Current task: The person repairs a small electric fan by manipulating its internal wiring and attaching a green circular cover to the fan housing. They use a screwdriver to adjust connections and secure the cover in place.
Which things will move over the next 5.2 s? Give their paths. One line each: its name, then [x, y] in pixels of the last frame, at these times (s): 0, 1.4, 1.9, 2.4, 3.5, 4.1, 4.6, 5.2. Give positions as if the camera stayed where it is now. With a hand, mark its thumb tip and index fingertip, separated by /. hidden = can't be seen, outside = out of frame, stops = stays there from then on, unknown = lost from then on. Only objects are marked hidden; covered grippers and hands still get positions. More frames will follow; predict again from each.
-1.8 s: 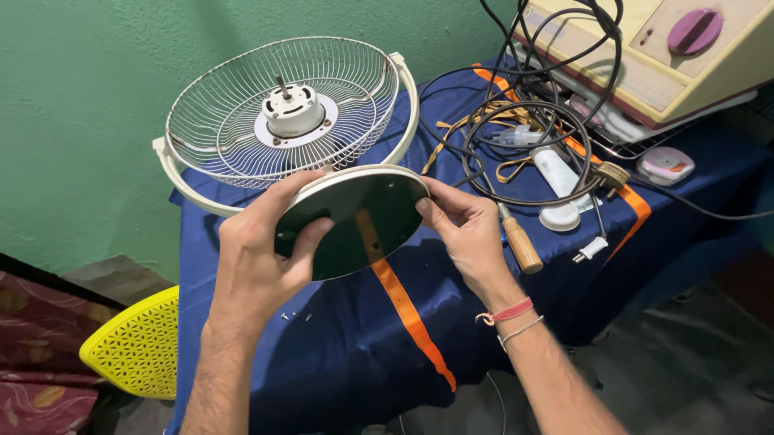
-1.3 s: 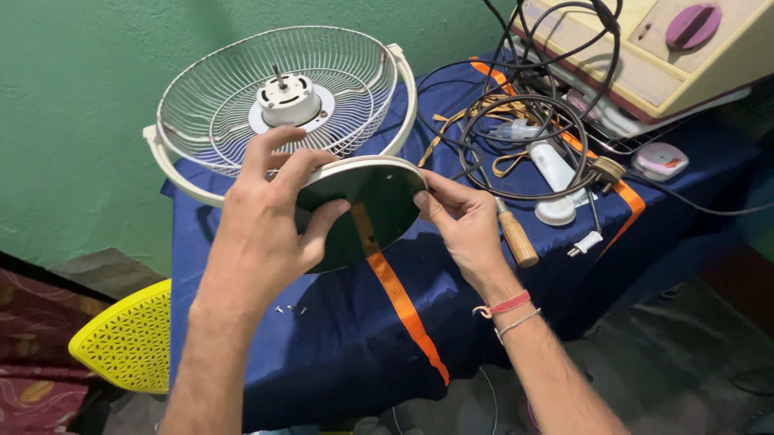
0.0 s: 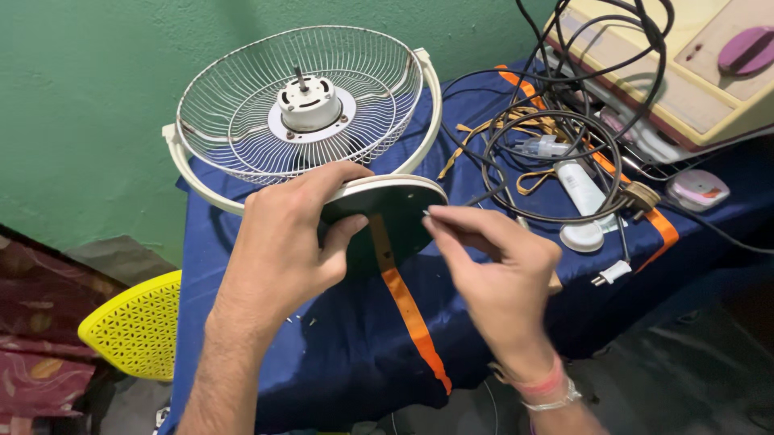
dark green round cover: [373, 230] [360, 230] [357, 231] [362, 233] [353, 243] [355, 248] [351, 242] [357, 240]
white electric fan: [312, 127] [282, 137] [280, 141] [287, 140] [285, 144] [295, 144] stops
small silver screw: [427, 213] [400, 203] [403, 197] [410, 204] [407, 207] [409, 206] [407, 201] [416, 199]
left hand: [362, 225]/[366, 178] [354, 229]/[357, 188] [353, 226]/[356, 185] [354, 230]/[359, 187] [357, 237]/[337, 174] [310, 296]/[264, 272] [320, 290]/[265, 268] [306, 268]/[267, 260]
right hand: [438, 231]/[441, 212] [408, 208]/[415, 202] [407, 202]/[414, 210] [422, 209]/[434, 184] [414, 211]/[421, 198] [415, 209]/[425, 200] [413, 206]/[425, 207] [407, 220]/[426, 199]

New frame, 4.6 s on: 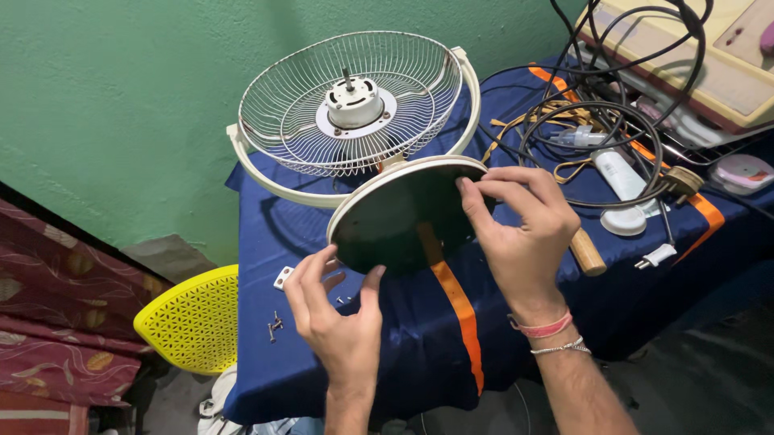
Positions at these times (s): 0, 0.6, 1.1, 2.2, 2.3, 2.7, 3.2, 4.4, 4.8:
white electric fan: [357, 127] [360, 127] [363, 134] [362, 129] [359, 124] [350, 136] [330, 138] [309, 143] [309, 141]
small silver screw: [364, 304] [364, 304] [364, 304] [364, 304] [364, 304] [357, 306] [346, 240] [327, 233] [332, 229]
left hand: [377, 266]/[331, 244] [366, 246]/[333, 237] [362, 247]/[331, 242] [357, 241]/[331, 218] [357, 238]/[333, 212] [358, 246]/[344, 213] [350, 246]/[337, 213] [345, 249]/[336, 218] [336, 254]/[334, 217]
right hand: [467, 183]/[480, 183] [461, 197]/[480, 175] [454, 201]/[483, 177] [463, 206]/[486, 193] [447, 240]/[457, 231] [368, 313]/[365, 304] [362, 250]/[365, 234] [340, 243]/[345, 229] [339, 233]/[347, 236]

